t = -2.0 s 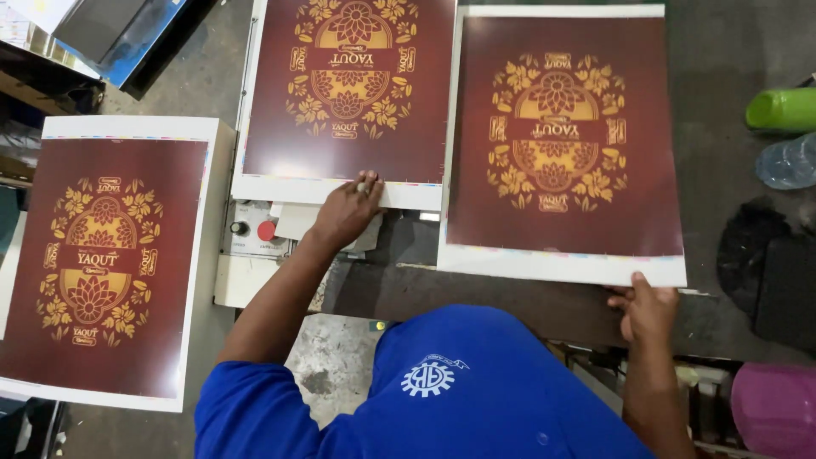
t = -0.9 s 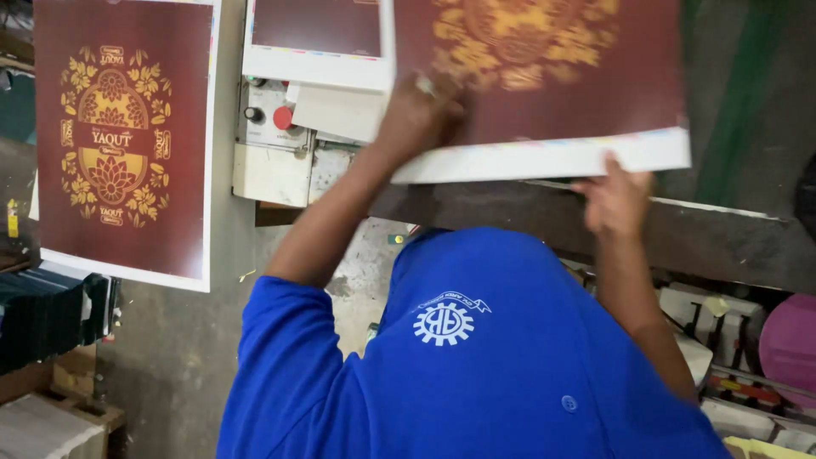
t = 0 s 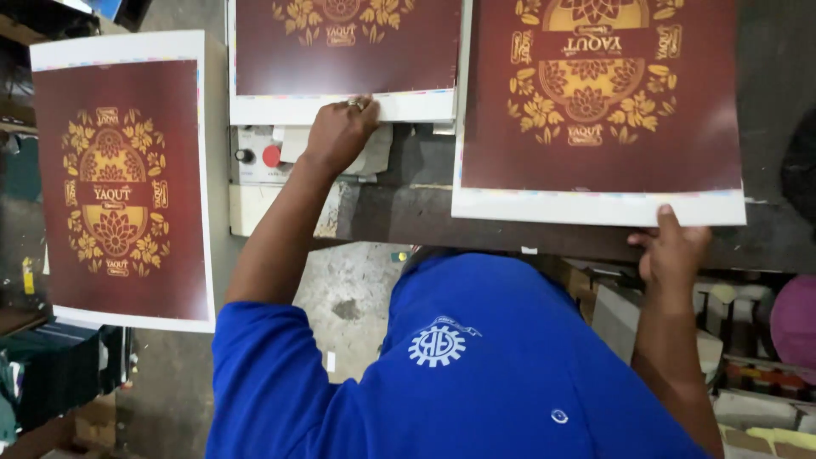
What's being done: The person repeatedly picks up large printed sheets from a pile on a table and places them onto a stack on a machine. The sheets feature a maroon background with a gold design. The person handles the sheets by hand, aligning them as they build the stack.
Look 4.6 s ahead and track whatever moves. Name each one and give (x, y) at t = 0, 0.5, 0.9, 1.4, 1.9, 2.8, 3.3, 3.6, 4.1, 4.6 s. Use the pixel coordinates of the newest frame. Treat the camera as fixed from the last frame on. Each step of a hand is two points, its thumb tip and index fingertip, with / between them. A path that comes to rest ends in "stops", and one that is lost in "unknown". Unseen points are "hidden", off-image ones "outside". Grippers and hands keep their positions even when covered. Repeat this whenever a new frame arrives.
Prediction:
maroon and gold printed sheet: (597, 70) outside outside outside hidden hidden hidden hidden hidden hidden
maroon and gold printed sheet: (344, 38) outside (446, 36) (596, 63) (595, 83) outside hidden hidden hidden hidden
maroon and gold printed sheet: hidden (194, 5) (194, 5) outside (375, 9) (475, 58) (621, 95) (637, 108) (615, 69) (651, 8)
maroon and gold printed sheet: hidden hidden hidden hidden hidden outside outside outside outside (441, 43)
left hand: (373, 119)/(371, 109) (377, 123)/(375, 103) (442, 158)/(450, 135) (347, 95)/(356, 85) (382, 149)/(385, 139) (481, 182)/(475, 153) (378, 119)/(381, 95) (366, 110)/(373, 90) (383, 117)/(384, 111) (476, 205)/(489, 173)
right hand: (667, 204)/(679, 189) (592, 154)/(598, 133) (562, 165)/(563, 149) (685, 221)/(691, 206) (656, 233)/(664, 219) (565, 177)/(567, 164) (692, 242)/(700, 229) (694, 258)/(703, 245) (662, 217)/(672, 206) (541, 215)/(542, 182)

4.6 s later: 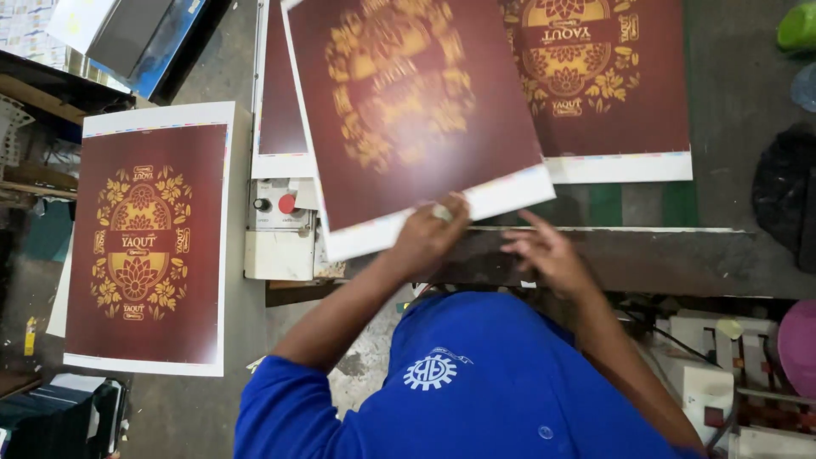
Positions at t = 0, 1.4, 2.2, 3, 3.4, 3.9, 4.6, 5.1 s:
maroon and gold printed sheet: (405, 92) (581, 134) (582, 40) hidden hidden hidden hidden hidden
maroon and gold printed sheet: (277, 102) (359, 70) (423, 113) (583, 131) (592, 136) (573, 90) (609, 37) hidden
maroon and gold printed sheet: hidden hidden (276, 84) (354, 45) (355, 49) (362, 63) (461, 109) (591, 120)
maroon and gold printed sheet: hidden hidden hidden hidden hidden hidden (303, 91) (361, 48)
left hand: (455, 233)/(464, 203) (379, 187)/(378, 178) (497, 252)/(495, 229) (365, 149)/(368, 139) (356, 143)/(358, 141) (363, 169)/(363, 159) (463, 219)/(464, 208) (378, 169)/(380, 148)
right hand: (522, 242)/(522, 212) (660, 282)/(663, 270) (520, 234)/(507, 226) (683, 281)/(682, 272) (679, 285)/(680, 274) (654, 228)/(650, 220) (566, 233)/(561, 224) (686, 272)/(687, 263)

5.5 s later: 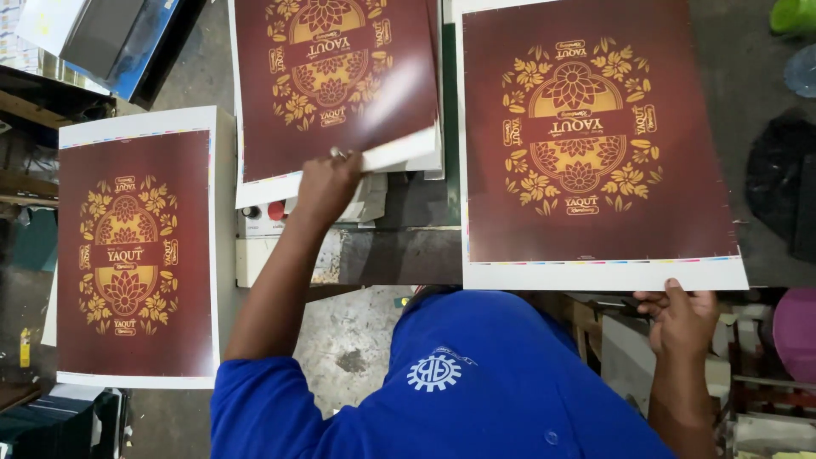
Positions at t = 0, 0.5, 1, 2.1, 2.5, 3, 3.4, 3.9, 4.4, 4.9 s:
maroon and gold printed sheet: (584, 131) (568, 98) (578, 37) (578, 37) hidden hidden hidden hidden hidden hidden
maroon and gold printed sheet: (331, 61) (326, 56) (374, 96) (594, 137) (577, 137) (546, 48) (546, 48) hidden hidden hidden
maroon and gold printed sheet: hidden (410, 112) (410, 112) (331, 44) (333, 80) (332, 99) (395, 130) (542, 123) (560, 141) (544, 99)
maroon and gold printed sheet: hidden hidden hidden (200, 152) (200, 152) (200, 152) (200, 152) (200, 152) (200, 152) (283, 84)
left hand: (362, 164)/(353, 164) (335, 149)/(335, 140) (430, 220)/(429, 197) (356, 146)/(357, 138) (367, 177)/(369, 173) (371, 202)/(373, 186) (474, 252)/(479, 232) (412, 172)/(387, 121) (404, 177)/(394, 146) (386, 149)/(372, 154)
right hand: (672, 279)/(673, 268) (649, 235)/(652, 225) (548, 233)/(546, 212) (679, 280)/(681, 268) (661, 270)/(664, 258) (623, 199)/(636, 186) (522, 225)/(512, 217) (665, 264)/(674, 246) (674, 284)/(679, 269) (658, 215)/(668, 200)

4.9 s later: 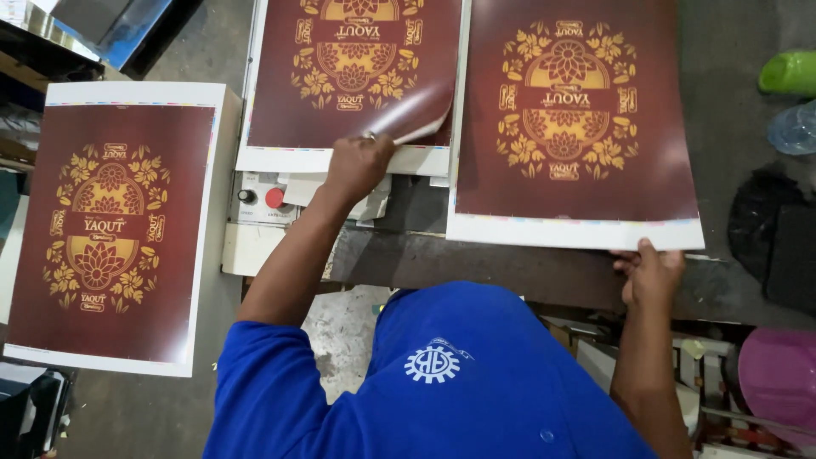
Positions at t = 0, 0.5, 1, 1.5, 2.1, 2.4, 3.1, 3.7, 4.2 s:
maroon and gold printed sheet: (570, 108) outside outside outside hidden hidden hidden hidden hidden
maroon and gold printed sheet: (354, 48) (359, 21) (432, 83) (530, 102) (548, 110) (562, 110) outside outside outside
maroon and gold printed sheet: hidden (350, 31) (350, 31) (350, 31) (350, 31) (350, 31) (363, 17) (426, 20) (569, 60)
left hand: (396, 147)/(382, 151) (411, 183)/(411, 161) (503, 242)/(489, 224) (441, 210)/(422, 159) (412, 182)/(399, 148) (368, 160)/(369, 143) (367, 155)/(370, 142) (456, 179)/(463, 151) (399, 171)/(383, 126)
right hand: (645, 238)/(654, 225) (553, 220)/(561, 201) (516, 229)/(506, 226) (621, 243)/(623, 233) (634, 249)/(635, 241) (641, 247)/(643, 239) (641, 101)/(644, 92) (495, 187)/(492, 163) (640, 216)/(646, 201)

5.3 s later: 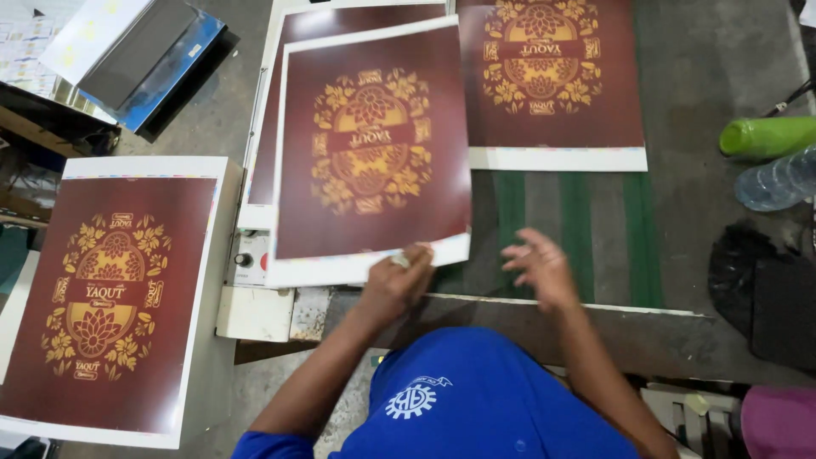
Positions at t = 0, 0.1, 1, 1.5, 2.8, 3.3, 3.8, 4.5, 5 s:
maroon and gold printed sheet: (370, 143) (388, 159) (560, 195) (538, 130) hidden hidden hidden hidden hidden
maroon and gold printed sheet: (265, 121) (265, 121) (265, 121) (343, 124) (530, 216) (519, 206) (663, 236) (663, 236) hidden
maroon and gold printed sheet: hidden hidden hidden hidden (330, 112) (343, 132) (375, 156) (549, 203) (558, 212)
maroon and gold printed sheet: hidden hidden hidden hidden hidden (415, 197) (415, 197) (415, 197) (351, 141)
left hand: (428, 269)/(429, 253) (458, 277)/(459, 262) (362, 222)/(369, 202) (371, 227)/(368, 222) (366, 221)/(366, 196) (358, 206)/(354, 207) (388, 233)/(395, 221) (385, 236)/(368, 204) (364, 217)/(361, 220)
right hand: (520, 250)/(519, 234) (492, 284)/(486, 268) (658, 327)/(661, 316) (620, 236)/(622, 226) (642, 351)/(644, 343) (595, 280)/(600, 270) (559, 296)/(552, 275) (645, 312)/(652, 298) (626, 335)/(634, 322)

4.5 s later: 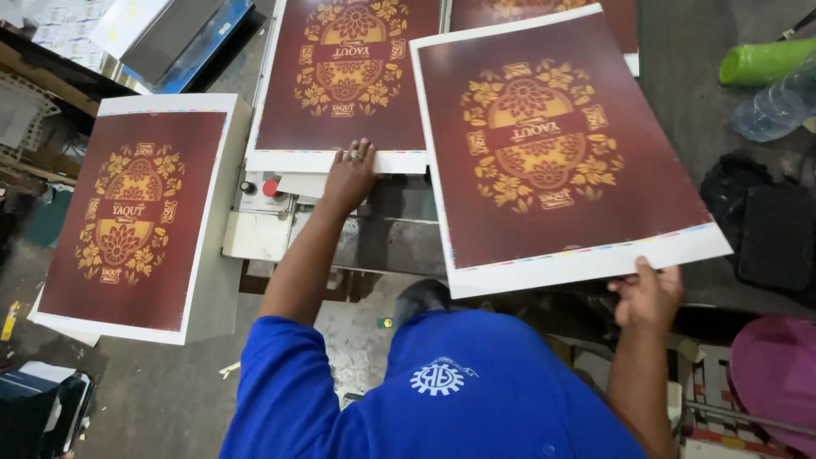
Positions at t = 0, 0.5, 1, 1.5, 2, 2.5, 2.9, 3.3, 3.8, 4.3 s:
maroon and gold printed sheet: (542, 140) (550, 148) (535, 98) (543, 67) hidden hidden hidden hidden hidden hidden
maroon and gold printed sheet: (349, 61) (348, 73) (344, 99) (394, 142) (533, 173) (521, 174) (519, 131) (486, 79) (486, 79) hidden
maroon and gold printed sheet: hidden (411, 124) (411, 124) (411, 124) (411, 124) (345, 106) (321, 94) (388, 122) (488, 145) (566, 174)
maroon and gold printed sheet: hidden hidden hidden hidden hidden hidden (219, 85) (219, 85) (219, 85) (307, 77)
left hand: (384, 180)/(368, 146) (361, 151)/(358, 154) (355, 203)/(357, 196) (453, 258)/(453, 234) (389, 181)/(383, 142) (372, 171)/(362, 169) (340, 155)/(340, 144) (450, 247)/(454, 221) (406, 193)/(397, 163) (389, 174)/(382, 160)
right hand: (639, 257)/(648, 243) (619, 280)/(628, 268) (590, 215)/(587, 212) (496, 252)/(493, 240) (641, 318)/(649, 304) (623, 315)/(630, 301) (611, 267)/(615, 257) (490, 259)/(486, 238) (577, 271)/(581, 260) (636, 322)/(638, 310)

